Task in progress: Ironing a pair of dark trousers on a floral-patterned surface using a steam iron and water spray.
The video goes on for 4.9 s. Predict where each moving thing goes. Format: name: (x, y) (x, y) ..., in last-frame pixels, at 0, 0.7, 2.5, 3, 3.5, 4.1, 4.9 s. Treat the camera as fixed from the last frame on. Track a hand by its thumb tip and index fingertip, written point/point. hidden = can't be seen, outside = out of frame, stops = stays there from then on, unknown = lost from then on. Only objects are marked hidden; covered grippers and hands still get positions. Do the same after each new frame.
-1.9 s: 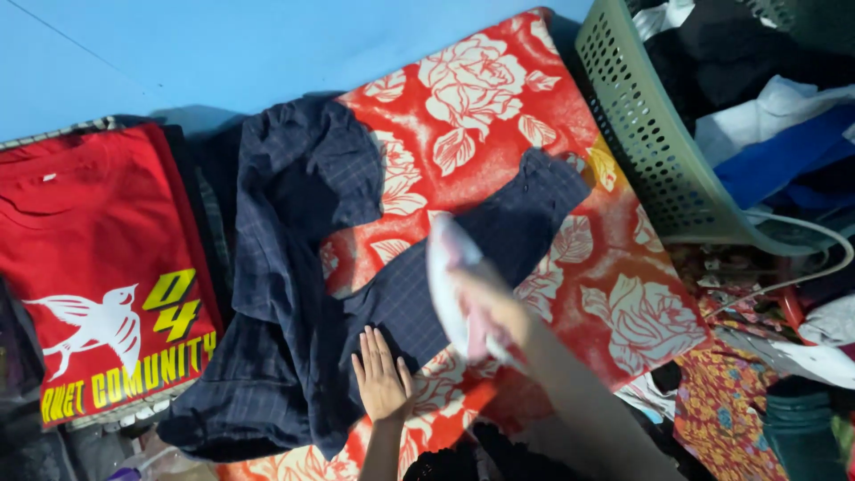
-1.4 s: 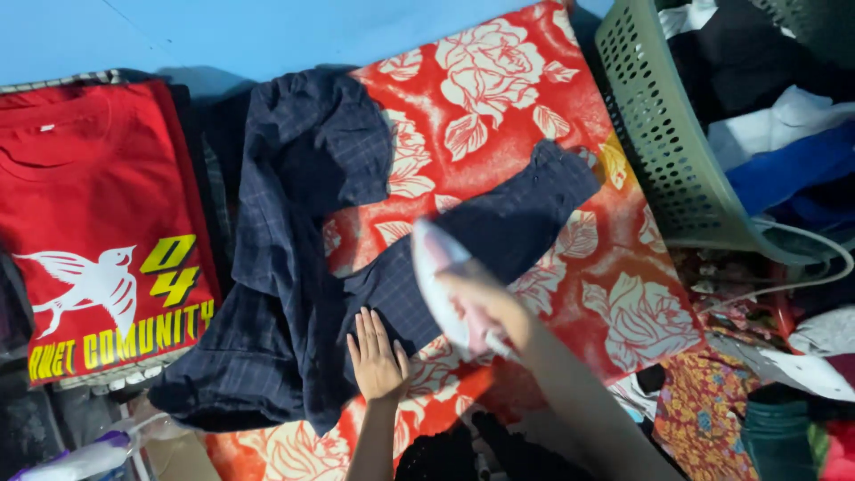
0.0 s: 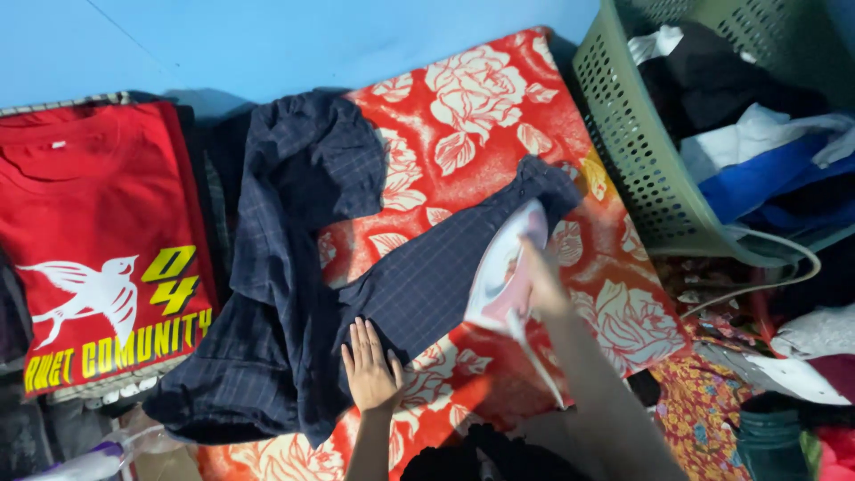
white and pink steam iron: (508, 271) (570, 248) (617, 290) (617, 290) (617, 290) (467, 193) (440, 205)
dark navy plaid garment: (311, 287) (311, 287) (277, 222) (370, 198) (359, 168) stops
left hand: (392, 354)/(365, 324) (399, 353)/(367, 326) (225, 63)/(216, 61) (438, 85)/(425, 87) (472, 205)/(451, 174) (409, 256)/(381, 231) (379, 221)/(362, 189)
right hand: (523, 241)/(520, 250) (583, 216)/(586, 235) (542, 365)/(538, 347) unknown

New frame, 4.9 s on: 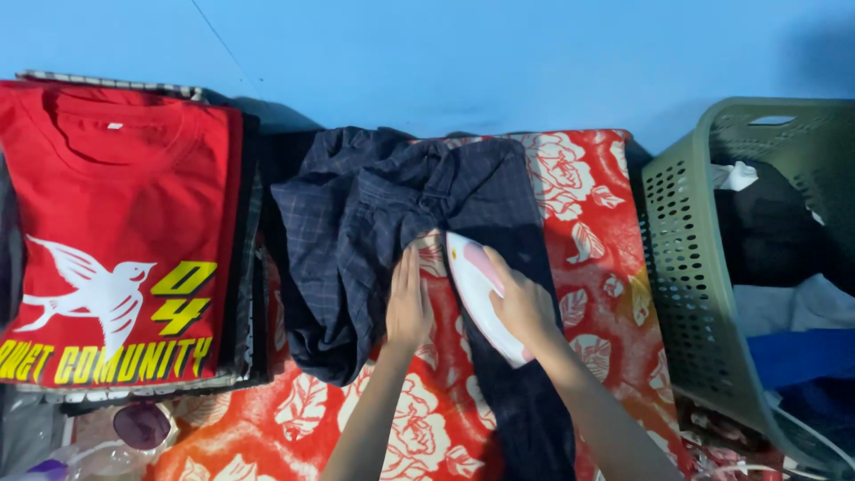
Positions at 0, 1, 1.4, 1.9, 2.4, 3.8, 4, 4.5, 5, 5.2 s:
white and pink steam iron: (490, 298) (509, 273) (512, 249) (538, 229) (553, 352) (545, 393) (559, 440) (575, 399) (566, 383) (566, 386)
left hand: (419, 285)/(414, 249) (431, 360)/(413, 326) (430, 362)/(413, 327) (431, 362)/(413, 326) (431, 363)/(416, 327) outside outside outside outside outside
right hand: (492, 291)/(485, 245) (521, 258)/(506, 217) (521, 240)/(517, 195) (548, 217)/(562, 185) (568, 346)/(567, 304) (536, 339)/(559, 336) (554, 392)/(568, 381) (556, 322)/(569, 311) (545, 304)/(560, 289) (542, 308)/(557, 300)

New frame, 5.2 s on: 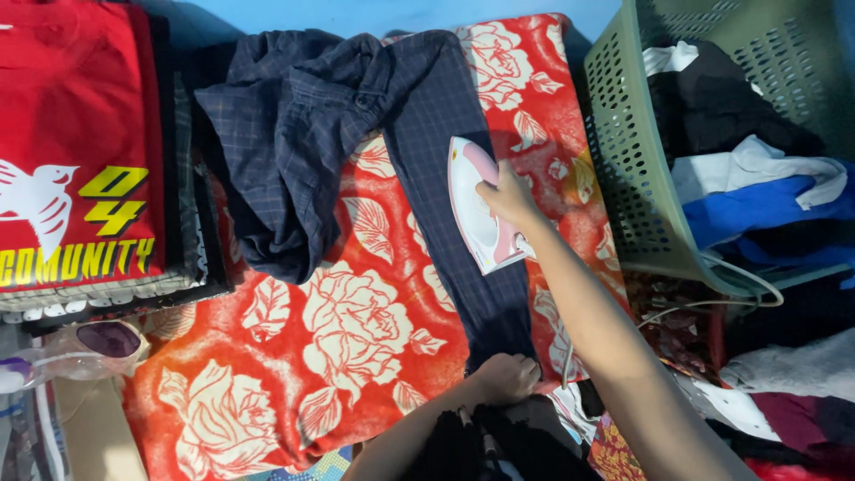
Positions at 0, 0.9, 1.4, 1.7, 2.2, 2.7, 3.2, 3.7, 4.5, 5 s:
white and pink steam iron: (485, 207) (488, 316) (474, 150) (463, 128) (567, 296) (526, 379) stops
dark navy plaid garment: (361, 118) (361, 118) (361, 118) (361, 118) (364, 120) (362, 176) (373, 192) (439, 247) (506, 234) (468, 8)
left hand: (535, 383)/(534, 372) (477, 370)/(468, 375) (480, 377)/(470, 374) (477, 380)/(469, 379) (272, 268)/(302, 271) (339, 330)/(335, 323) (322, 325)/(331, 324) (338, 294)/(354, 285) (331, 407)/(334, 383) (176, 215)/(181, 191)
right hand: (483, 188)/(497, 180) (494, 304)/(508, 293) (473, 147)/(493, 140) (473, 137)/(484, 127) (573, 294)/(583, 262) (423, 184)/(436, 163) (432, 160)/(433, 160) (594, 331)/(570, 301) (716, 202)/(707, 184) outside

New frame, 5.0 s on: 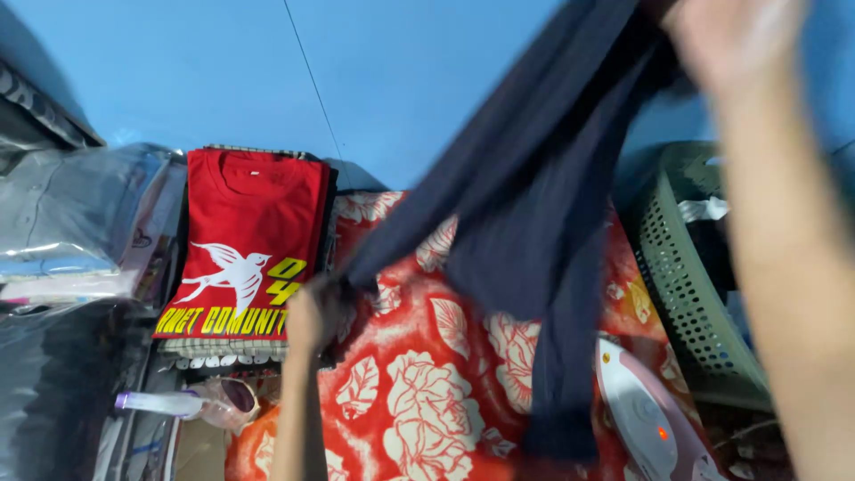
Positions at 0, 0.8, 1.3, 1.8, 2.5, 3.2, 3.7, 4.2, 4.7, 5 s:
white and pink steam iron: (651, 417) (651, 417) (625, 399) (615, 435) (619, 442) (549, 350) (546, 337) (528, 339) (483, 352) (419, 396)
dark navy plaid garment: (541, 187) (527, 289) (525, 289) (526, 290) (524, 295) (524, 289) (518, 281) (512, 283) (506, 280) (504, 287)
left hand: (334, 304)/(340, 289) (342, 434)/(325, 417) (330, 442)/(316, 457) (311, 432)/(302, 456) (311, 456)/(297, 470) (306, 458)/(299, 474) (304, 454)/(301, 471) (306, 453)/(305, 472) (303, 455)/(300, 470) (297, 458)/(299, 469)
right hand: (707, 24)/(668, 17) (640, 310)/(635, 314) (625, 368)/(653, 378) (598, 329)/(609, 343) (597, 424)/(622, 431) (528, 331)/(555, 330) (521, 336)/(543, 330) (511, 342)/(527, 324) (459, 376)/(469, 353) (395, 422)/(406, 395)

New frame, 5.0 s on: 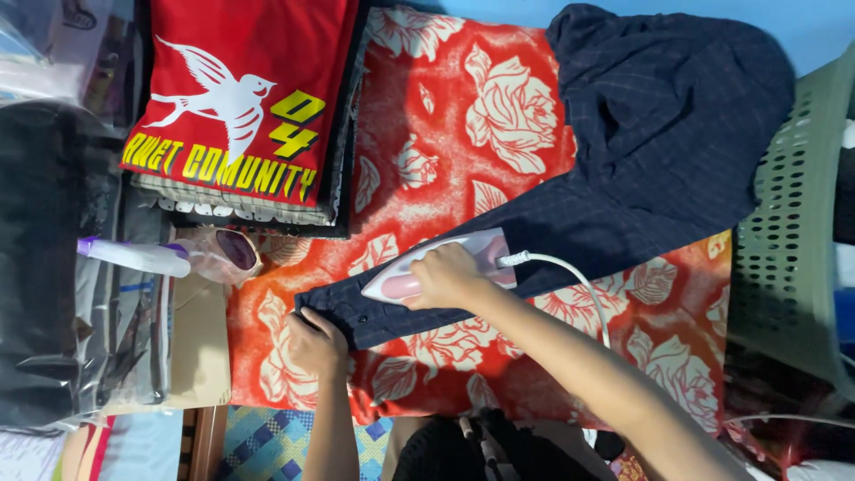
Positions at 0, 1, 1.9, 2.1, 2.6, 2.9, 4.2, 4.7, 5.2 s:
white and pink steam iron: (441, 271) (559, 264) (580, 261) (580, 258) (584, 273) (585, 282) (495, 294) (474, 308) (459, 313)
dark navy plaid garment: (597, 187) (604, 197) (599, 216) (599, 216) (599, 216) (599, 216) (599, 216) (599, 216) (585, 222)
left hand: (305, 308)/(306, 318) (308, 308)/(306, 320) (493, 312)/(505, 297) (509, 309)/(523, 294) (509, 345)/(509, 307) (447, 358)/(450, 358) (392, 319)/(390, 341) (341, 319)/(343, 334) (323, 331)/(311, 341)
right hand: (415, 302)/(430, 274) (540, 285)/(558, 264) (560, 244)/(596, 241) (552, 246)/(582, 243) (552, 270)/(588, 269) (547, 273)/(583, 277) (445, 317)/(479, 306) (423, 336)/(457, 324) (411, 340)/(442, 326)

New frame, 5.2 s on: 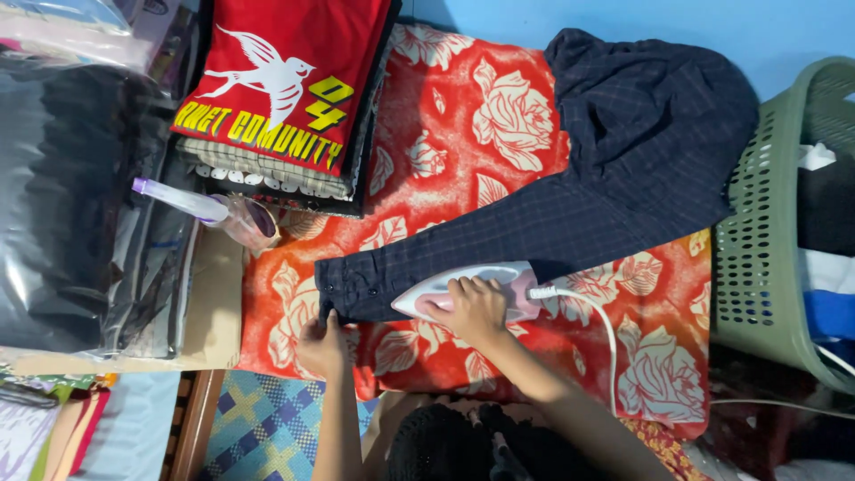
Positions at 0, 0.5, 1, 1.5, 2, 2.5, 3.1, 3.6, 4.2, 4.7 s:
white and pink steam iron: (468, 294) (433, 310) (559, 233) (432, 255) (422, 257) (529, 238) (497, 277) (585, 248) (578, 223) (511, 257)
dark navy plaid garment: (588, 187) (587, 184) (578, 167) (581, 161) (585, 160) (592, 162) (619, 156) (613, 149) (601, 138) (582, 153)
left hand: (335, 312)/(321, 322) (332, 312)/(323, 314) (333, 283)/(330, 294) (325, 279)/(320, 285) (322, 282)/(320, 288) (322, 282)/(320, 289) (318, 281)/(318, 293) (317, 279)/(316, 289) stops
right hand: (426, 307)/(454, 297) (393, 326)/(418, 303) (530, 224)/(563, 219) (386, 273)/(409, 250) (377, 271)/(402, 252) (497, 235)/(524, 222) (457, 287)/(491, 272) (565, 224)/(605, 235) (540, 216)/(575, 216) (480, 263)/(511, 250)

